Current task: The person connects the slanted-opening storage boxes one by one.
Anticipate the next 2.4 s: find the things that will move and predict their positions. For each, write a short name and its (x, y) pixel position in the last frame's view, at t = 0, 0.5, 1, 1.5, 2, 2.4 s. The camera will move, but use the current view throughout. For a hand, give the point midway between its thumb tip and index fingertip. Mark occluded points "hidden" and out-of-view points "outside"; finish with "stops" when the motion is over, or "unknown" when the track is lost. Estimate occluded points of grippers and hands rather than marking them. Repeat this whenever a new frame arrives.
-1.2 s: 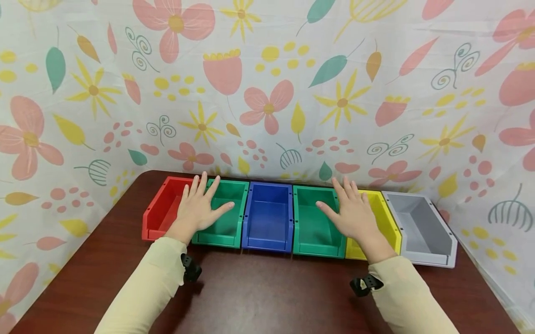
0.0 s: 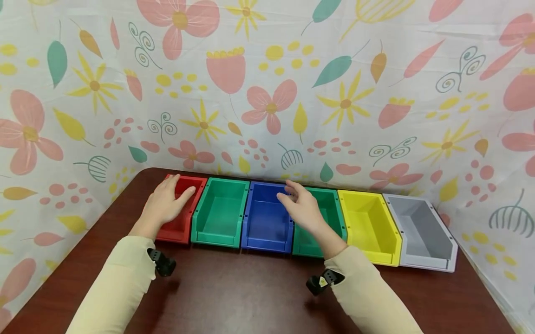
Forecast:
red storage bin: (176, 212) (176, 212) (176, 212) (167, 208) (163, 207) (162, 207)
left hand: (195, 181) (178, 184) (165, 192) (163, 194) stops
right hand: (291, 187) (274, 189) (259, 190) (253, 190) (244, 203) (242, 203)

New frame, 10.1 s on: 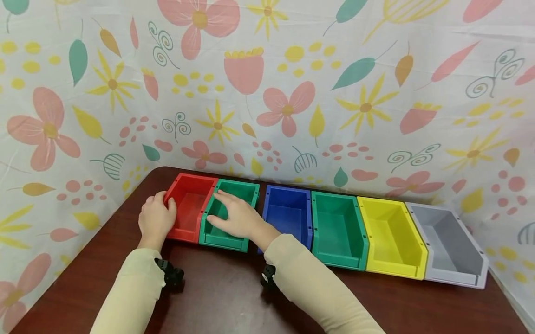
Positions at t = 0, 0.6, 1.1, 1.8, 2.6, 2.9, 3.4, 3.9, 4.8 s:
left hand: (177, 195) (208, 188) (226, 193) (222, 193) stops
right hand: (219, 205) (238, 199) (258, 195) (305, 188) (324, 195) (319, 196) (312, 201) (307, 209) (315, 201)

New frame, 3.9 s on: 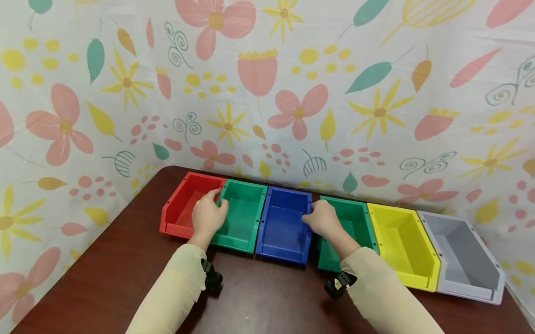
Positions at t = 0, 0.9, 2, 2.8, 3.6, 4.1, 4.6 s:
blue storage bin: (285, 225) (291, 217) (290, 214) stops
right hand: (315, 213) (324, 205) (323, 203) (320, 199) (315, 196) (279, 197) (270, 201)

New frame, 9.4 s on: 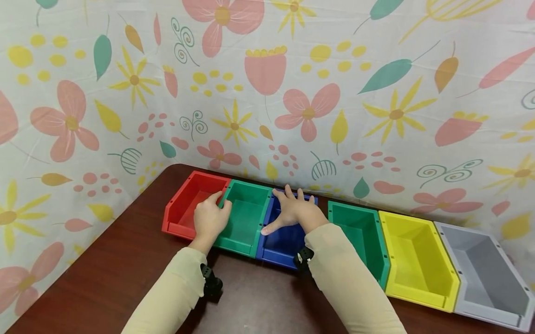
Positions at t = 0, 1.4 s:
right hand: (277, 209) (299, 206)

